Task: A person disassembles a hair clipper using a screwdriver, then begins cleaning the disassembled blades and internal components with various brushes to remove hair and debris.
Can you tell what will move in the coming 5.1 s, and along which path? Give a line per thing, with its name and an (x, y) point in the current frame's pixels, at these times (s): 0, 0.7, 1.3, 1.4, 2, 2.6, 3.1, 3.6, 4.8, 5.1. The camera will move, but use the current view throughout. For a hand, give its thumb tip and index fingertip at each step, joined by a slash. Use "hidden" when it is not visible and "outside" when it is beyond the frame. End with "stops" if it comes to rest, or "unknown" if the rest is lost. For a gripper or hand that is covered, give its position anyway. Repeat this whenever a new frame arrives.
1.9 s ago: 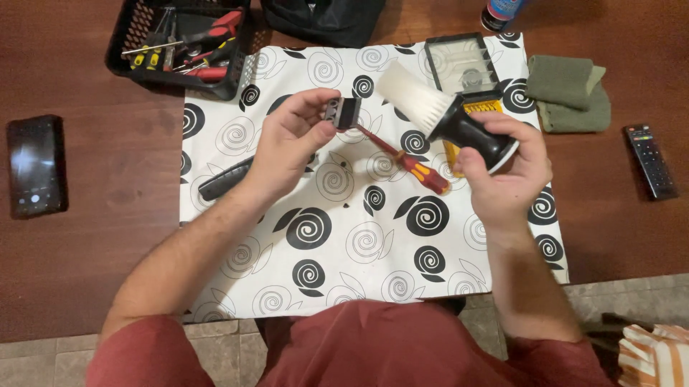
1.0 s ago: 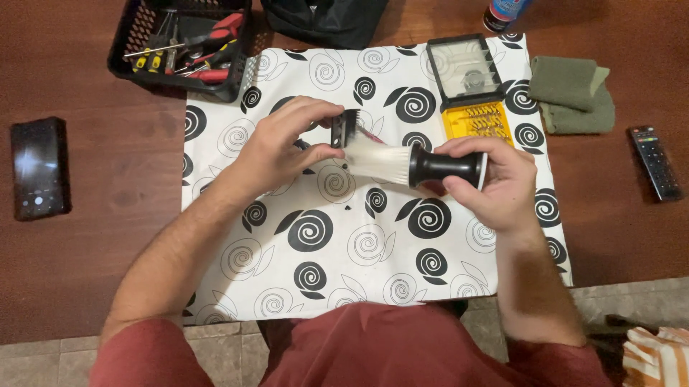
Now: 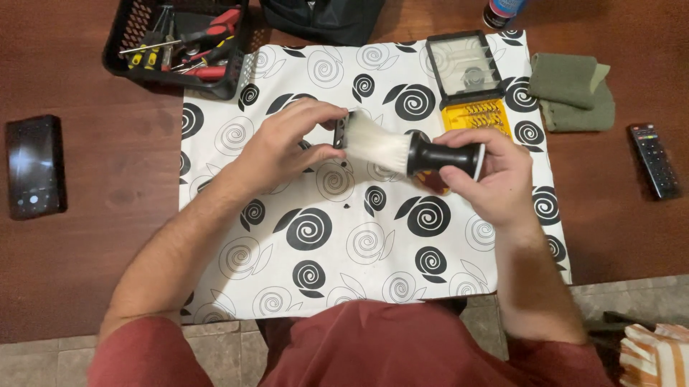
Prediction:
neck duster brush with black handle and white bristles: (413, 153) (412, 158) (414, 167) (413, 168) (409, 172) (410, 172) (409, 174) (408, 173) (377, 125) (383, 165)
large black toothed clipper blade: (342, 131) (344, 126) (333, 118) (330, 116) (327, 115) (328, 126) (325, 127) (316, 87) (299, 88) (299, 88)
black hair clipper body: (282, 169) (282, 169) (282, 169) (282, 169) (282, 169) (282, 169) (282, 169) (282, 169) (256, 158) (263, 159)
left hand: (344, 152)/(347, 113) (341, 149)/(343, 109) (328, 144)/(320, 92) (326, 143)/(318, 88) (324, 141)/(318, 84) (325, 120)/(318, 93) (306, 113)/(314, 126) (297, 87)/(300, 87) (269, 176)/(267, 142) (280, 179)/(273, 137)
right hand: (439, 167)/(455, 146) (441, 168)/(456, 148) (438, 175)/(445, 152) (437, 176)/(444, 153) (434, 181)/(440, 157) (435, 180)/(440, 157) (435, 181)/(440, 159) (434, 181)/(435, 159) (393, 134)/(390, 112) (405, 166)/(394, 148)

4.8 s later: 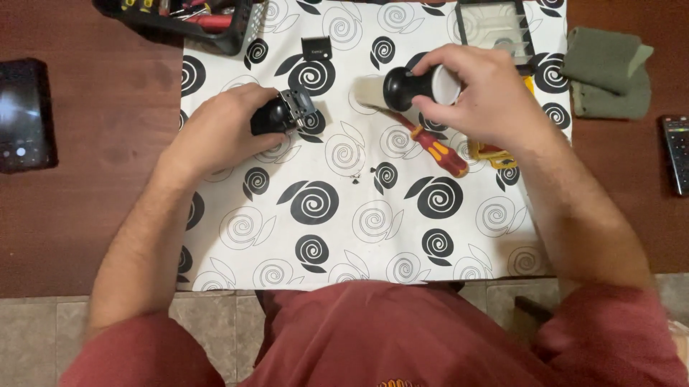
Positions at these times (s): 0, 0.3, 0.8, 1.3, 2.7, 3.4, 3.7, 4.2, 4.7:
neck duster brush with black handle and white bristles: (403, 89) (404, 134) (439, 118) (449, 114) (462, 102) (483, 83) (481, 86) (482, 89) (482, 93)
small black screw: (372, 169) (372, 169) hidden hidden (384, 92) (366, 65) (360, 55) (351, 41) (351, 41)
left hand: (279, 139)/(277, 100) (290, 142)/(285, 94) (370, 170)/(365, 163) (373, 153)/(379, 151) (379, 100)/(369, 70) (346, 32)/(350, 29) (340, 31)/(351, 37) (357, 176)/(355, 170) (373, 140)/(375, 139)
right hand: (419, 101)/(419, 75) (428, 137)/(418, 116) (465, 124)/(474, 101) (471, 126)/(486, 104) (481, 123)/(508, 106) (508, 109)/(528, 89) (507, 109)/(527, 89) (507, 108)/(533, 91) (508, 110)/(533, 95)

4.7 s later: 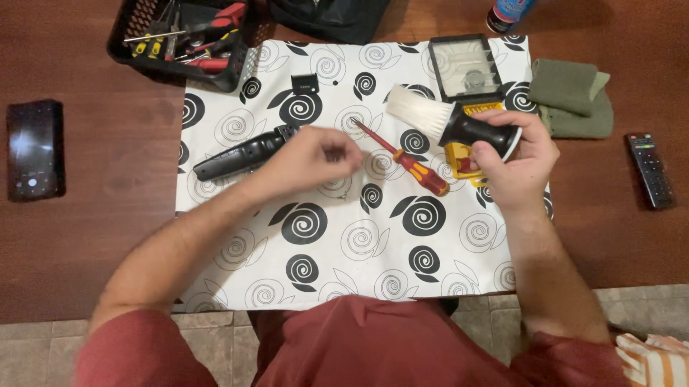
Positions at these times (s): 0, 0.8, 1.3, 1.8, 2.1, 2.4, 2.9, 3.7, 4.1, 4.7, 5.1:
neck duster brush with black handle and white bristles: (452, 125) (449, 123) (448, 124) (439, 142) (390, 171) (390, 174) (388, 141) (396, 144) (387, 155) (388, 148) (415, 135)
black hair clipper body: (247, 154) (247, 154) (247, 154) (247, 154) (259, 144) (264, 143) (312, 135) (308, 121) (309, 119) (309, 123) (300, 124)
left hand: (356, 169)/(358, 168) (366, 121)/(368, 118) (335, 81)/(342, 85) (333, 83)/(330, 69) (284, 182)/(271, 120) (276, 170)/(279, 127) (304, 153)/(323, 119) (301, 138)/(312, 106) (286, 126)/(310, 101) (300, 132)/(315, 101) (310, 145)/(319, 105)
right hand: (477, 139)/(497, 125) (464, 140)/(486, 127) (471, 142)/(485, 124) (458, 157)/(468, 137) (417, 184)/(416, 164) (414, 185)/(416, 166) (407, 169)/(413, 150) (420, 168)/(423, 148) (416, 174)/(416, 152) (415, 171)/(420, 150) (437, 164)/(448, 146)

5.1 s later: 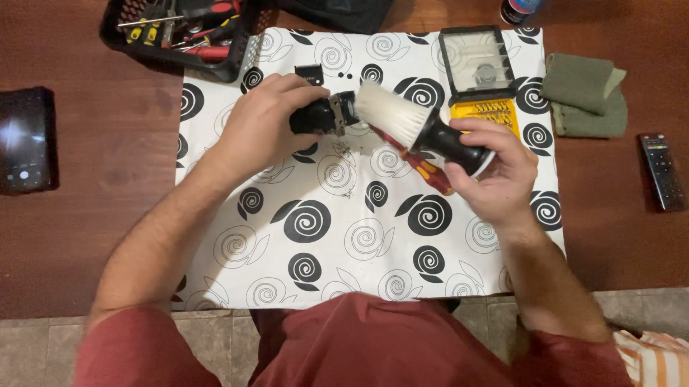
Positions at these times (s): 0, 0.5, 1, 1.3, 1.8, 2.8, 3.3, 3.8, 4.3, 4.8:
neck duster brush with black handle and white bristles: (426, 129) (396, 162) (397, 184) (405, 198) stops
black hair clipper body: (313, 116) (305, 112) (307, 130) (317, 145) (325, 153) (317, 149) (300, 132) stops
small black cutter blade with spring: (348, 108) (341, 98) (344, 90) (356, 118) (365, 140) (389, 113) (389, 109) (390, 98) (392, 98) (402, 100)
left hand: (315, 136)/(325, 94) (317, 142)/(318, 90) (317, 137)/(332, 109) (326, 162)/(344, 135) (338, 180)/(356, 144) (323, 177)/(341, 133) (310, 163)/(322, 111) (315, 164)/(325, 117) (316, 162)/(326, 117) (301, 160)/(317, 116)
right hand: (447, 159)/(460, 140) (427, 178)/(424, 160) (421, 212)/(414, 184) (411, 165)/(409, 149) (372, 143)/(368, 145) (398, 102)/(397, 108) (395, 100)/(396, 100) (395, 97)/(393, 93) (398, 97)/(395, 91) (408, 99)/(409, 87)

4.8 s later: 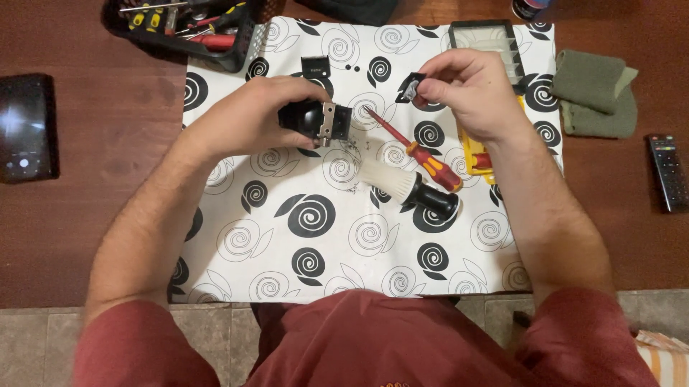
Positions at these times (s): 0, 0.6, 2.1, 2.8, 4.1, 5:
neck duster brush with black handle and white bristles: (411, 190) (411, 190) (411, 190) (448, 55) (462, 52) (462, 52)
black hair clipper body: (304, 118) (262, 125) (243, 119) stops
small black cutter blade with spring: (410, 89) (389, 112) (365, 129) (354, 136) (325, 130) (302, 130)
red and yellow screwdriver: (419, 154) (419, 154) (419, 154) (419, 154) (460, 181) hidden
left hand: (307, 149)/(323, 103) (242, 146)/(257, 122) (370, 154)/(371, 114) (356, 153)/(356, 122) (328, 141)/(328, 112) (319, 130)/(308, 107)
right hand: (416, 88)/(418, 76) (396, 112)/(393, 99) (397, 180)/(395, 137) (423, 71)/(438, 38) (403, 136)/(405, 120) outside

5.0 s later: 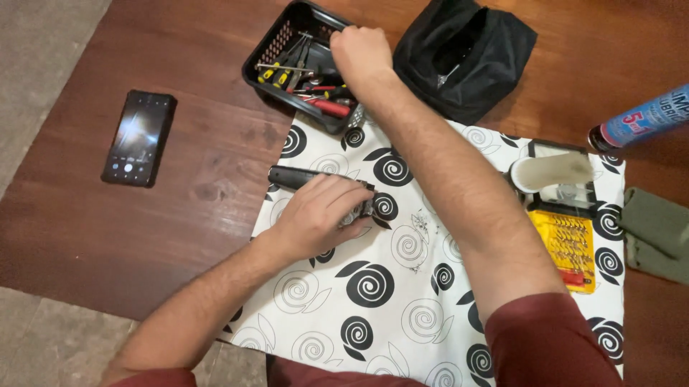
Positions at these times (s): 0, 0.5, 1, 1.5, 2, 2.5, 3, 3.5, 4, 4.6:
small black cutter blade with spring: (358, 212) (357, 210) (393, 211) (423, 241) (419, 246) (416, 240) (417, 240) (424, 245) stops
thin black paintbrush: hidden hidden (498, 145) (543, 261) (507, 284) (501, 281) (504, 276) (505, 268) (511, 270) (510, 275)
left hand: (373, 215)/(370, 194) (370, 212)/(370, 192) (393, 232)/(398, 203) (419, 257)/(432, 231) (413, 256)/(431, 232) (410, 251)/(427, 228) (411, 249)/(431, 229) (419, 253)/(431, 234) (429, 270)/(428, 232) (426, 268)/(421, 225)
right hand: (347, 44)/(343, 46) (354, 51)/(342, 41) (512, 128)/(543, 135) (555, 256)/(547, 255) (491, 278)/(486, 271) (481, 270)/(473, 269) (487, 264)/(480, 265) (491, 263)/(482, 261) (495, 264)/(486, 262) (494, 268)/(486, 265)

